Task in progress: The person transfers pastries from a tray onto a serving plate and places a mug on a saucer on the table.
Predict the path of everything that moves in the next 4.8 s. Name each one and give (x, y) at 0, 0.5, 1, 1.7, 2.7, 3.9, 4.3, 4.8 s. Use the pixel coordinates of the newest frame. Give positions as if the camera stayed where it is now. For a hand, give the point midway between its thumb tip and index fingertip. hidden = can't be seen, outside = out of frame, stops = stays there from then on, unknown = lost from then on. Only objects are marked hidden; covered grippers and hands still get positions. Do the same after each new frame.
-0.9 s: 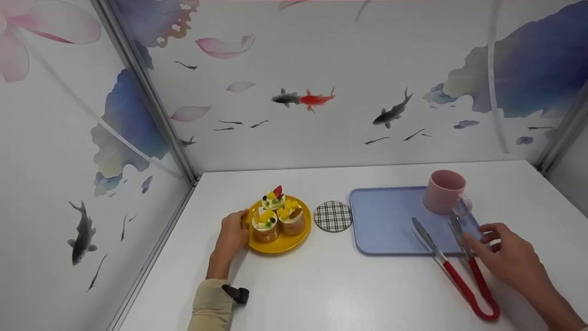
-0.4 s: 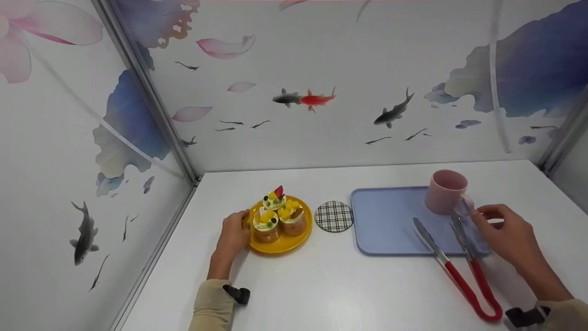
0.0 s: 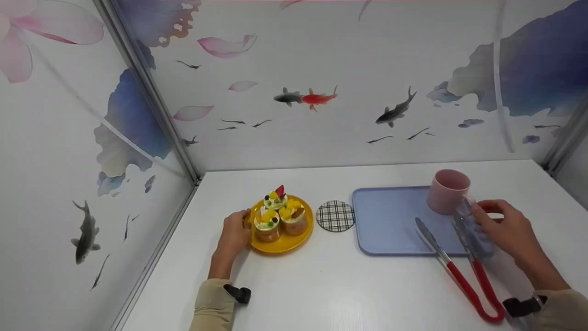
pink mug: (448, 192) (448, 192) (449, 192) (451, 193) (453, 191) (446, 184) (435, 185) (422, 188)
right hand: (478, 206) (470, 204) (470, 206) (474, 204) (474, 203) (470, 197) (459, 197) (446, 199)

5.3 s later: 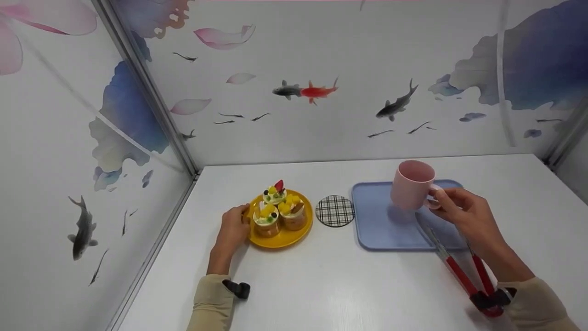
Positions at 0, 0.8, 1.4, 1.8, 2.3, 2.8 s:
pink mug: (412, 185) (391, 186) (375, 190) (366, 191) (354, 192) (344, 195)
left hand: (254, 213) (251, 210) (302, 195) (338, 218) (340, 234) (340, 236)
right hand: (435, 195) (413, 197) (397, 197) (386, 198) (373, 198) (363, 201)

